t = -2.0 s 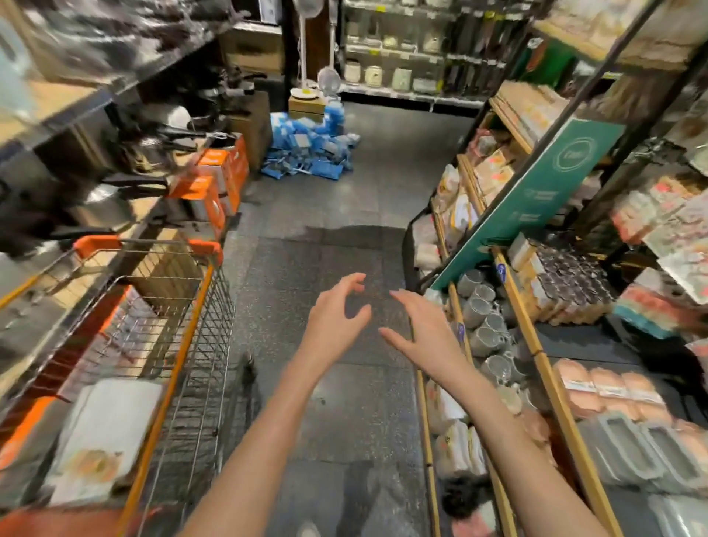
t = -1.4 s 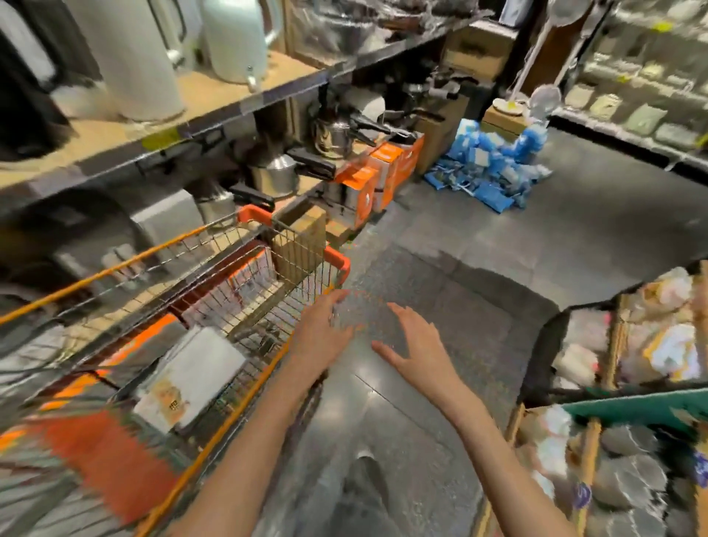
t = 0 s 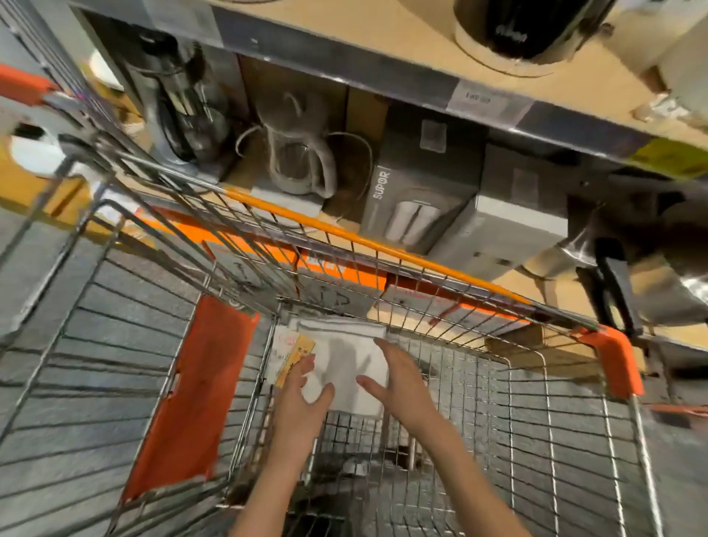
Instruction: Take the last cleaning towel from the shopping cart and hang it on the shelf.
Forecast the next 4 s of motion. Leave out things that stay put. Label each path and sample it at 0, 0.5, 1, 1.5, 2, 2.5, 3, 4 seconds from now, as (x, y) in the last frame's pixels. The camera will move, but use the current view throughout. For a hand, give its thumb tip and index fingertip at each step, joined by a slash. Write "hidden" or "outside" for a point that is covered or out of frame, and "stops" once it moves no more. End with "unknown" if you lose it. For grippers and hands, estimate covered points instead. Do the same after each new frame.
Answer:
white cleaning towel pack with yellow label: (337, 369) (337, 369) (339, 385) (341, 394) (340, 384) (337, 355) (389, 224) hidden
left hand: (329, 388)/(316, 356) (312, 364)/(290, 342) (304, 383)/(278, 357) (304, 389)/(285, 358) (319, 370)/(299, 337) (315, 346)/(285, 310) (345, 140)/outside unknown
right hand: (355, 375)/(373, 334) (310, 344)/(315, 313) (296, 351)/(303, 315) (301, 360)/(307, 337) (322, 355)/(332, 330) (313, 331)/(339, 292) (367, 91)/outside unknown

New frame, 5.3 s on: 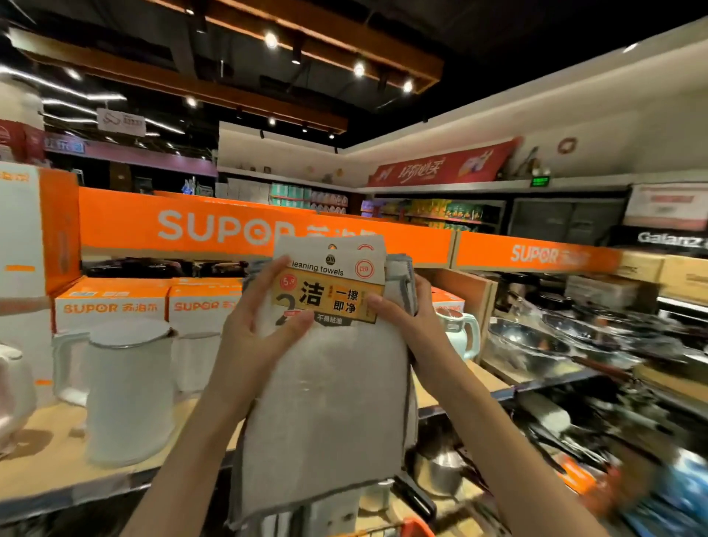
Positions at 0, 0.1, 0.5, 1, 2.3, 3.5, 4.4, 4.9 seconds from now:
white cleaning towel pack with yellow label: (330, 382) (344, 408) outside hidden hidden hidden hidden hidden
left hand: (311, 315)/(291, 257) (328, 332)/(305, 272) (474, 491)/(446, 403) unknown
right hand: (367, 304)/(391, 270) (388, 323)/(414, 286) (566, 492)/(604, 439) unknown

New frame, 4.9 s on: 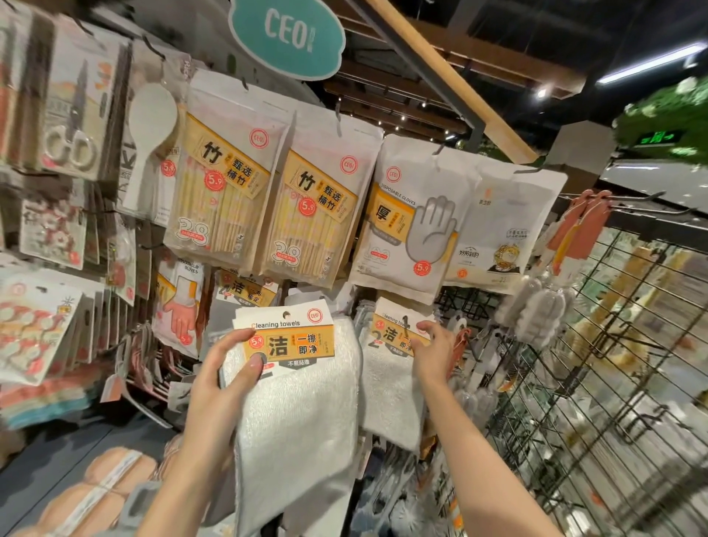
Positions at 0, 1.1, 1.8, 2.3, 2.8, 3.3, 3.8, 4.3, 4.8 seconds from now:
white cleaning towel pack with yellow label: (297, 410) (243, 513) outside (364, 451) (395, 387) (382, 377) (378, 376) (367, 415) (367, 415)
white cleaning towel pack with yellow label: hidden hidden hidden (269, 444) (285, 425) (284, 409) (276, 413) (277, 433) (283, 462)
left hand: (263, 356)/(259, 333) (262, 389)/(245, 344) (236, 393)/(237, 366) (242, 385)/(234, 359) (241, 367)/(233, 345) (235, 358)/(228, 334) (227, 372)/(222, 338) (233, 385)/(212, 345) (238, 403)/(215, 367)
right hand: (414, 339)/(415, 325) (317, 346)/(324, 321) (338, 366)/(361, 338) (412, 362)/(430, 339) (421, 344)/(436, 327) (393, 338)/(411, 322) (394, 331)/(411, 317) (356, 319)/(364, 302) (298, 377)/(324, 338)

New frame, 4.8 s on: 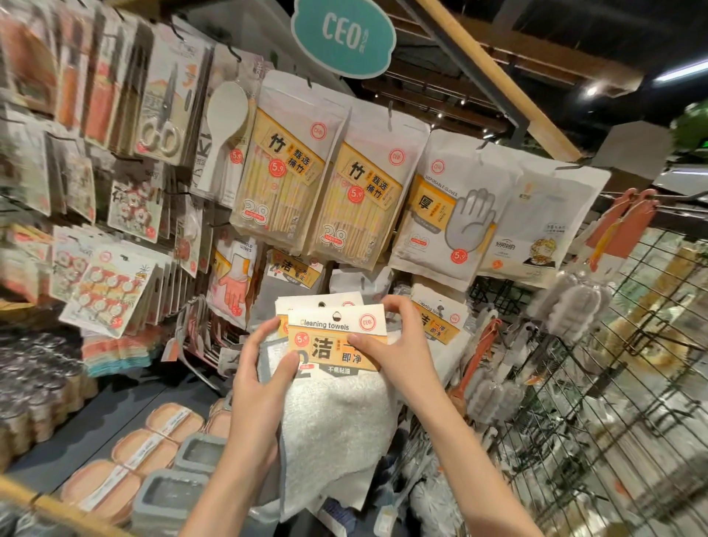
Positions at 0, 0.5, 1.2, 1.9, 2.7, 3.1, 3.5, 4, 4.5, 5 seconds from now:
white cleaning towel pack with yellow label: (335, 404) (353, 402) (408, 386) (426, 354) (424, 353) (419, 349) (422, 346) (443, 335) (443, 335) hidden
white cleaning towel pack with yellow label: hidden hidden (314, 380) (341, 355) (354, 352) (342, 355) (339, 365) (331, 381) (344, 392) (361, 386)
left hand: (299, 353)/(283, 321) (298, 345)/(293, 329) (294, 341)/(284, 318) (316, 327)/(308, 304) (329, 326)/(320, 303) (311, 332)/(307, 304) (310, 337)/(294, 304) (307, 354)/(288, 316) (318, 351)/(299, 316) (327, 340)/(306, 310)
right hand: (348, 337)/(373, 306) (381, 322)/(411, 305) (457, 338)/(466, 327) (462, 322)/(464, 316) (439, 320)/(449, 309) (438, 317)/(448, 305) (435, 309)/(442, 305) (347, 324)/(361, 291) (359, 328)/(385, 314) (383, 319)/(405, 305)

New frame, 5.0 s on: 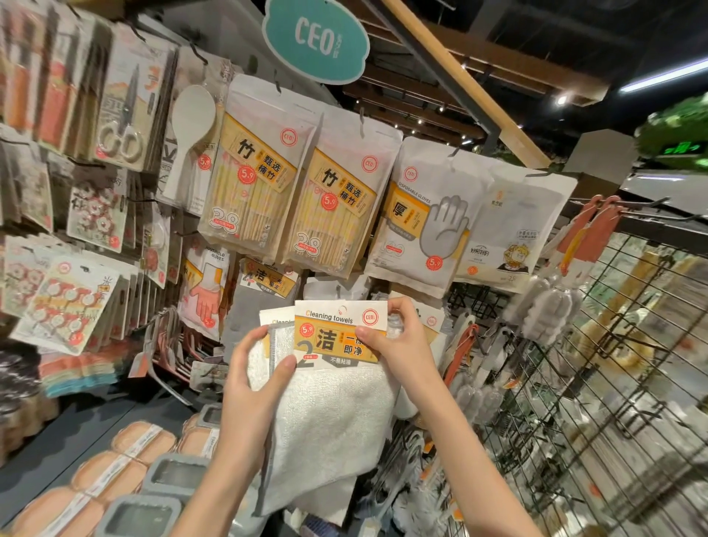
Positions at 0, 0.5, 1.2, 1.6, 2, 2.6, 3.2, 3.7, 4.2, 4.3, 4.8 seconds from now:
white cleaning towel pack with yellow label: (332, 401) (380, 399) (399, 365) (398, 362) (401, 359) (408, 353) (436, 329) hidden hidden hidden hidden
white cleaning towel pack with yellow label: hidden (301, 383) (321, 362) (333, 357) (335, 353) (347, 354) (359, 363) (367, 367) (374, 372) (376, 376) (406, 365)
left hand: (295, 355)/(273, 323) (292, 354)/(282, 318) (300, 336)/(287, 302) (310, 334)/(297, 300) (303, 335)/(296, 296) (316, 333)/(303, 295) (333, 336)/(318, 296) (338, 333)/(325, 297) (324, 323)/(318, 296) (317, 326)/(312, 299) (303, 323)/(299, 293)
right hand: (355, 330)/(378, 315) (414, 347)/(426, 330) (430, 333)/(441, 320) (415, 333)/(427, 316) (417, 330)/(426, 308) (419, 319)/(427, 308) (373, 326)/(388, 291) (386, 326)/(402, 295) (403, 334)/(414, 305) (408, 337)/(419, 308) (432, 336)/(442, 312)

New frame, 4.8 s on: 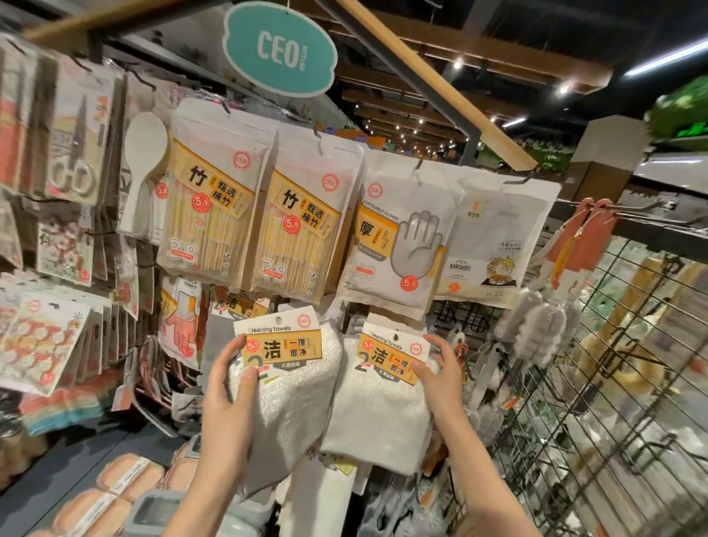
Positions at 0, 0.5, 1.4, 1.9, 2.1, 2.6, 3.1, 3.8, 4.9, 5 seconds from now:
white cleaning towel pack with yellow label: (382, 399) (385, 400) (382, 394) (385, 388) (389, 395) (411, 362) hidden hidden hidden hidden
white cleaning towel pack with yellow label: (288, 393) (290, 395) (288, 394) (296, 413) (306, 418) (341, 452) (383, 427) (390, 412) (387, 393) (386, 392)
left hand: (254, 366)/(248, 333) (256, 368)/(249, 336) (253, 366)/(244, 333) (264, 378)/(256, 342) (271, 383)/(265, 349) (302, 401)/(300, 366) (347, 390)/(360, 364) (361, 389)/(368, 359) (392, 380)/(383, 317) (389, 378)/(383, 317)
right hand: (411, 363)/(420, 337) (413, 365)/(418, 342) (408, 353)/(409, 331) (401, 359)/(415, 337) (390, 345)/(398, 325) (368, 397)/(368, 351) (412, 384)/(413, 351) (413, 374)/(415, 346) (395, 379)/(420, 328) (398, 378)/(420, 328)

